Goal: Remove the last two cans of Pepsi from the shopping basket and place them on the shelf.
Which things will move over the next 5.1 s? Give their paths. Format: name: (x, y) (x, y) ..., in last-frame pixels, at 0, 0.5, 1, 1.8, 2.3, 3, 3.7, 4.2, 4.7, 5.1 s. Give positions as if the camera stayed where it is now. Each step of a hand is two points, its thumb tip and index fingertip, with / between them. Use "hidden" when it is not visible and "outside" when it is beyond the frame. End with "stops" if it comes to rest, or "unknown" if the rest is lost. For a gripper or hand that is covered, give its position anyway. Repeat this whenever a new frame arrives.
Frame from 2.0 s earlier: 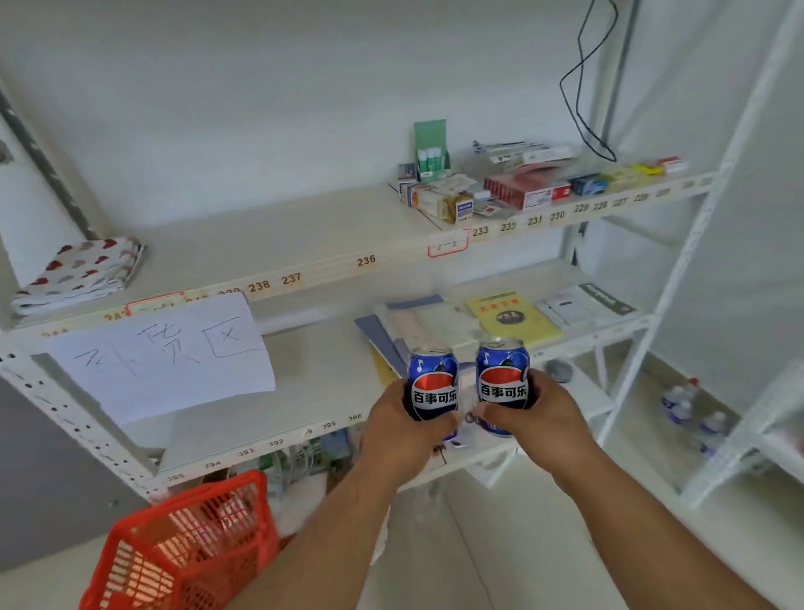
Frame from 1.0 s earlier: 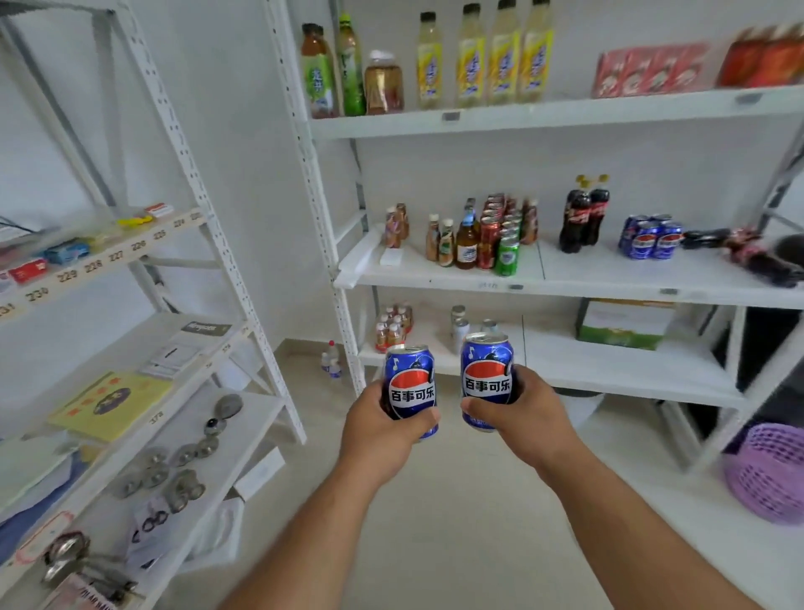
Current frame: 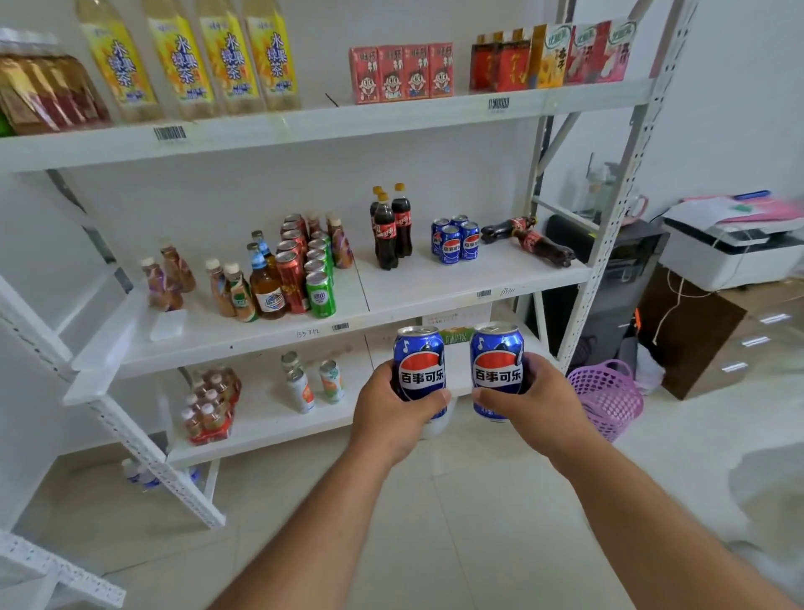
blue Pepsi can: (421, 370) (470, 323) (529, 281) (491, 250) (499, 239) (478, 240) (467, 246) (464, 255) stops
blue Pepsi can: (498, 370) (525, 325) (578, 278) (530, 247) (530, 238) (505, 239) (490, 242) (489, 247) (487, 251) (483, 245)
left hand: (447, 395)/(418, 364) (489, 344)/(463, 323) (543, 301)/(516, 286) (504, 267)/(483, 257) (510, 255)/(485, 246) (487, 259)/(467, 246) (479, 263)/(458, 250) (476, 272)/(453, 259) (469, 279)/(452, 263) (467, 273)/(452, 257)
right hand: (475, 396)/(497, 363) (506, 348)/(522, 325) (560, 299)/(567, 283) (518, 265)/(524, 253) (522, 257)/(523, 245) (497, 256)/(500, 245) (485, 261)/(486, 249) (482, 264)/(484, 250) (487, 268)/(489, 259) (482, 262)/(483, 257)

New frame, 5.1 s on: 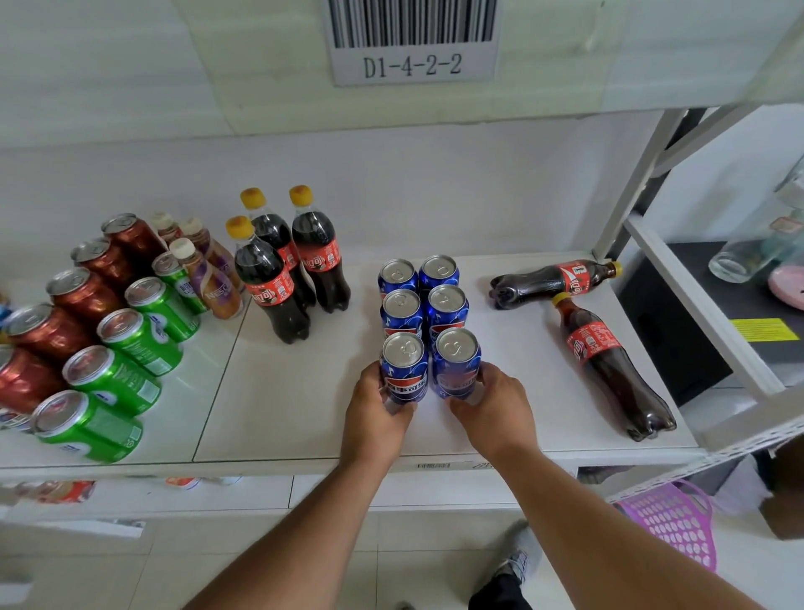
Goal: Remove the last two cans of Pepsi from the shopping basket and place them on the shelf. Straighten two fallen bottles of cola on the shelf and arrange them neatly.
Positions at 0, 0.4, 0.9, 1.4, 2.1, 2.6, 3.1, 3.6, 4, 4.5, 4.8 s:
yellow-capped cola bottle: (553, 282) (553, 282) (553, 282) (553, 282) (553, 282) (560, 280) (553, 281) (534, 272) (525, 266) (439, 346) (350, 370)
yellow-capped cola bottle: (612, 366) (612, 366) (612, 366) (612, 366) (612, 366) (609, 360) (597, 360) (615, 367) (637, 363) (607, 399) (502, 416)
left hand: (417, 400)/(394, 359) (419, 393)/(395, 353) (393, 396)/(363, 354) (405, 422)/(380, 383) (576, 397)/(546, 340) (564, 319)/(544, 273) (552, 308)/(546, 270) (549, 296)/(534, 259) (580, 292)/(555, 266) (501, 413)/(475, 369) (397, 436)/(353, 386)
right hand: (449, 389)/(460, 371) (447, 379)/(458, 364) (470, 390)/(496, 355) (500, 404)/(531, 372) (656, 407)/(668, 388) (618, 371)/(644, 359) (599, 367)/(620, 362) (606, 359)/(622, 367) (626, 376)/(620, 374) (587, 437)/(586, 405) (475, 470)/(488, 418)

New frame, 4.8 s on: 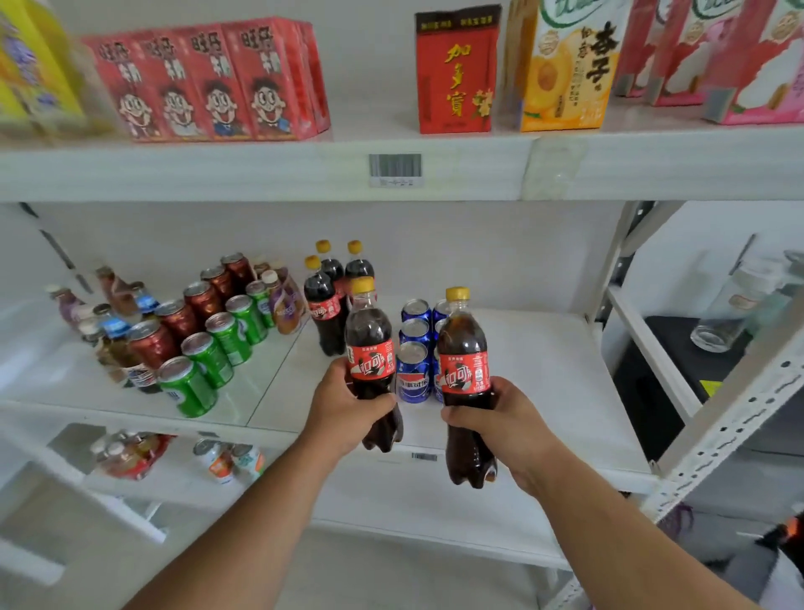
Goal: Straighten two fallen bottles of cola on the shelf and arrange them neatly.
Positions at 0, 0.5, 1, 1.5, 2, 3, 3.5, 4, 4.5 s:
yellow-capped cola bottle: (372, 367) (313, 355) (325, 351) (339, 355) (343, 358) (344, 361) (347, 359) (346, 351) (354, 339)
yellow-capped cola bottle: (465, 387) (336, 345) (339, 317) (348, 318) (356, 317) (350, 296) stops
left hand: (395, 397)/(371, 362) (305, 380)/(294, 349) (318, 371)/(306, 339) (332, 374)/(320, 344) (332, 381)/(323, 355) (330, 382)/(323, 354) (317, 378)/(316, 352) (327, 372)/(322, 354) (335, 359)/(332, 342)
right hand: (440, 415)/(456, 390) (321, 369)/(340, 351) (341, 350)/(343, 335) (346, 349)/(357, 330) (356, 354)/(371, 345) (352, 335)/(364, 330) (349, 370)/(363, 358) (327, 370)/(323, 361) (334, 357)/(331, 351)

